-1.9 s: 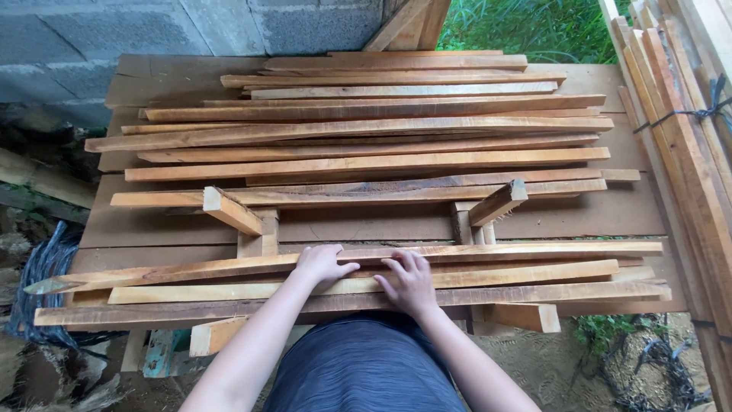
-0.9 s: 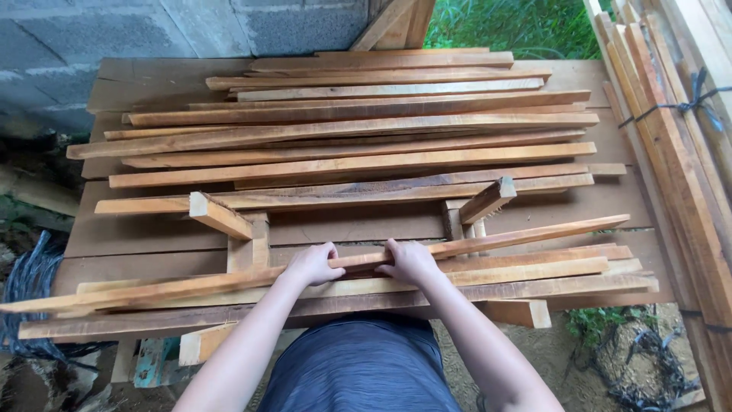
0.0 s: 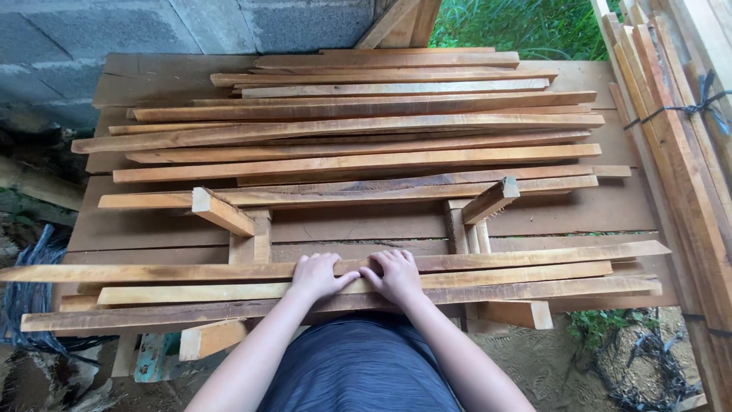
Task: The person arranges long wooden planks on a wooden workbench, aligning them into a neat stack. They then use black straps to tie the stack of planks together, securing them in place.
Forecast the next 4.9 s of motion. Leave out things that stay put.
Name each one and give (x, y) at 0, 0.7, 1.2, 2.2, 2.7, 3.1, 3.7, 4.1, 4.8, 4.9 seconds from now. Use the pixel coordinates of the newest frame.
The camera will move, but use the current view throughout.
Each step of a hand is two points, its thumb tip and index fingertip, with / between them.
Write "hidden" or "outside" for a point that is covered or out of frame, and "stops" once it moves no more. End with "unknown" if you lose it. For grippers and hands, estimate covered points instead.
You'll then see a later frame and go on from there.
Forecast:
left hand: (353, 274)/(340, 267) (352, 313)/(345, 259) (350, 313)/(345, 261) (338, 311)/(345, 262) stops
right hand: (364, 271)/(371, 259) (359, 278)/(373, 259) (365, 284)/(375, 260) (421, 312)/(417, 257) (412, 305)/(416, 256) stops

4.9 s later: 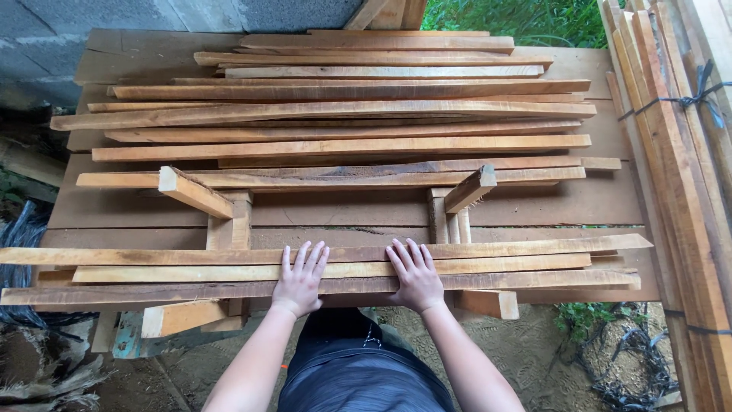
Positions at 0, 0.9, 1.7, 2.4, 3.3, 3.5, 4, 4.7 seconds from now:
dark brown wooden plank: (325, 286) (325, 286) (325, 286) (325, 286) (325, 286) (325, 286) (325, 286) (449, 289)
left hand: (312, 298)/(325, 250) (312, 295)/(326, 248) (305, 296)/(324, 243) (422, 288)/(414, 236) (402, 289)/(401, 241) (411, 289)/(412, 241) (411, 273)/(418, 235) (433, 284)/(417, 237)
right hand: (384, 293)/(389, 248) (382, 295)/(387, 243) (398, 304)/(387, 248) (506, 287)/(506, 233) (526, 293)/(512, 238) (535, 293)/(521, 240) (633, 261)/(647, 251) (613, 245)/(608, 249)

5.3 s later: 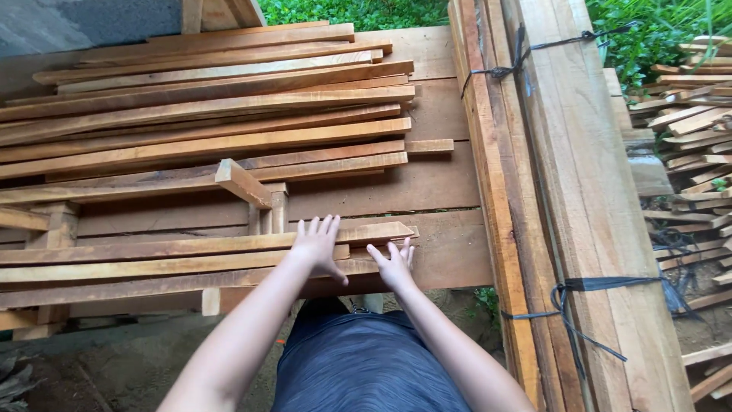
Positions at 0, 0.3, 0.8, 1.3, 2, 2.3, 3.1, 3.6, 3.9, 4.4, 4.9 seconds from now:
long wooden plank with pointed ends: (120, 250) (119, 258) (126, 240) (131, 231) stops
dark brown wooden plank: (117, 291) (119, 297) (124, 291) (127, 293) (130, 289) (128, 292) (125, 293) (125, 293) (125, 293) (125, 293) (137, 291)
left hand: (348, 286)/(338, 217) (340, 291)/(340, 234) (339, 288)/(335, 238) (344, 286)/(337, 243) (345, 287)/(336, 244) (343, 288)/(341, 244) (343, 289)/(340, 245) (349, 270)/(340, 245) (340, 263)/(332, 250) (339, 284)/(340, 246) (347, 284)/(348, 244)
right hand: (367, 245)/(388, 242) (418, 248)/(419, 247) (408, 254)/(411, 250) (410, 259)/(408, 255) (411, 245)/(411, 243) (416, 245)/(413, 243) (406, 232)/(405, 240) (409, 232)/(407, 237) (409, 231)/(409, 236) (424, 222)/(417, 233) (446, 218)/(426, 228)

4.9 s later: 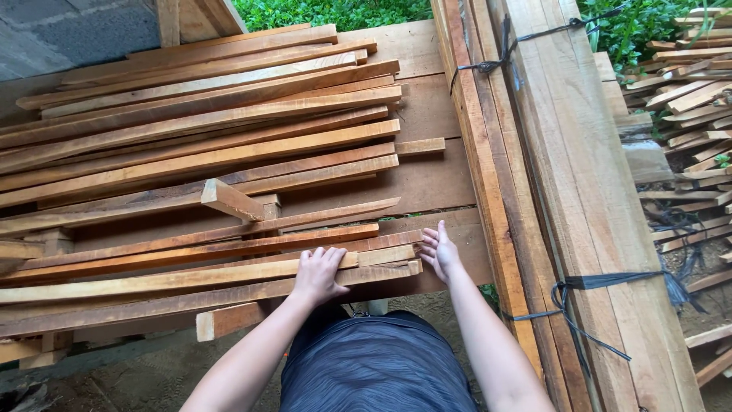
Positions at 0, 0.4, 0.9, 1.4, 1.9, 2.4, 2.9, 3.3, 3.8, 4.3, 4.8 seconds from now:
pale yellow wooden plank: (128, 285) (157, 280) (159, 276) (152, 278) (146, 278) (143, 277) (143, 279) (138, 282) (147, 277) stops
dark brown wooden plank: (132, 309) (154, 305) (155, 303) (155, 305) (154, 302) (156, 302) (151, 304) (136, 306) (143, 303) stops
left hand: (345, 290)/(345, 250) (378, 286)/(377, 247) (372, 289)/(368, 247) (369, 289)/(360, 249) (369, 292)/(358, 249) (364, 293)/(354, 249) (373, 287)/(359, 247) (366, 289)/(365, 251) (366, 288)/(367, 249) (374, 285)/(372, 266) (382, 270)/(376, 250)
right hand: (445, 219)/(425, 229) (433, 219)/(432, 228) (423, 211)/(417, 229) (413, 213)/(405, 224) (408, 227)/(403, 232) (444, 210)/(438, 220) (450, 217)/(416, 231) (440, 219)/(415, 230) (417, 228)/(418, 241) (419, 229)/(412, 238) (420, 232)/(405, 240)

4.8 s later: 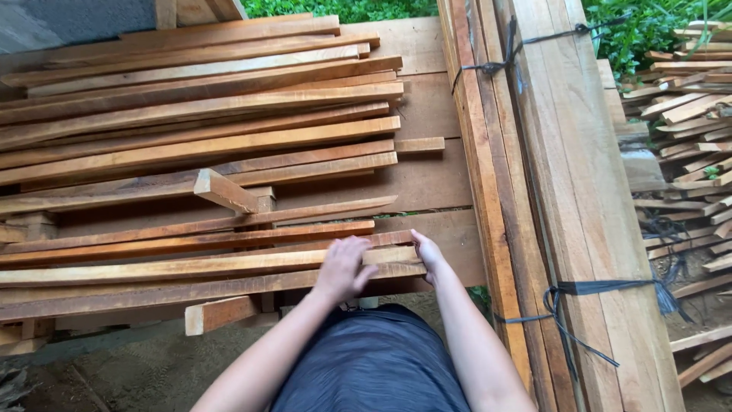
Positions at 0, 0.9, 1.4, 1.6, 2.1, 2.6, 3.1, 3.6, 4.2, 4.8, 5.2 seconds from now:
long wooden plank with pointed ends: (117, 236) (117, 236) (117, 236) (117, 236) (117, 236) (117, 236) (117, 236) (117, 236) (117, 236) (120, 246) (100, 250)
pale yellow wooden plank: (135, 270) (157, 275) (183, 275) (181, 275) (178, 274) (169, 273) (200, 277) (193, 284) (187, 287) (177, 284) (177, 284)
dark brown wooden plank: (132, 296) (140, 301) (140, 301) (140, 301) (140, 301) (140, 301) (140, 301) (131, 308) (116, 304) stops
left hand: (377, 267)/(372, 247) (385, 260)/(374, 252) (399, 271)/(385, 245) (376, 289)/(373, 246) (374, 287)/(361, 250) (208, 252)/(200, 241) (180, 310)/(173, 267) (152, 316)/(150, 280) (152, 294)/(154, 284) (130, 268)/(133, 249) (113, 266)/(119, 255)
right hand: (415, 230)/(400, 237) (419, 227)/(406, 237) (424, 223)/(411, 232) (401, 224)/(406, 230) (356, 247)/(356, 241) (363, 254)/(366, 259) (140, 282)/(158, 259) (176, 319)/(178, 278) (151, 284)/(163, 266) (170, 262)/(190, 236) (147, 261)/(180, 242)

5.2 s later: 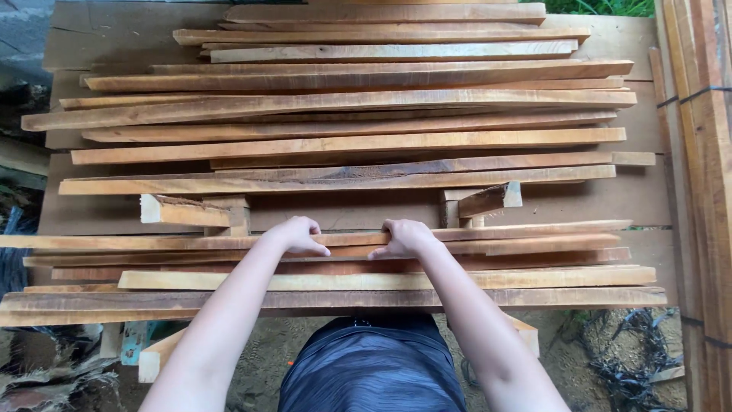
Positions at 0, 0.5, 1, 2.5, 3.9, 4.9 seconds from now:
long wooden plank with pointed ends: (315, 240) (327, 250) (350, 255) (335, 264) stops
orange-brown wooden plank: (320, 252) (332, 264) (337, 268) hidden hidden hidden
left hand: (326, 257)/(317, 243) (336, 269)/(330, 253) (357, 264)/(347, 255) (336, 272)/(335, 257) (334, 310)/(335, 255) (322, 308)/(325, 248)
right hand: (372, 256)/(385, 234) (383, 268)/(393, 249) (393, 263)/(407, 252) (388, 271)/(394, 254) (390, 314)/(391, 256) (391, 310)/(389, 251)

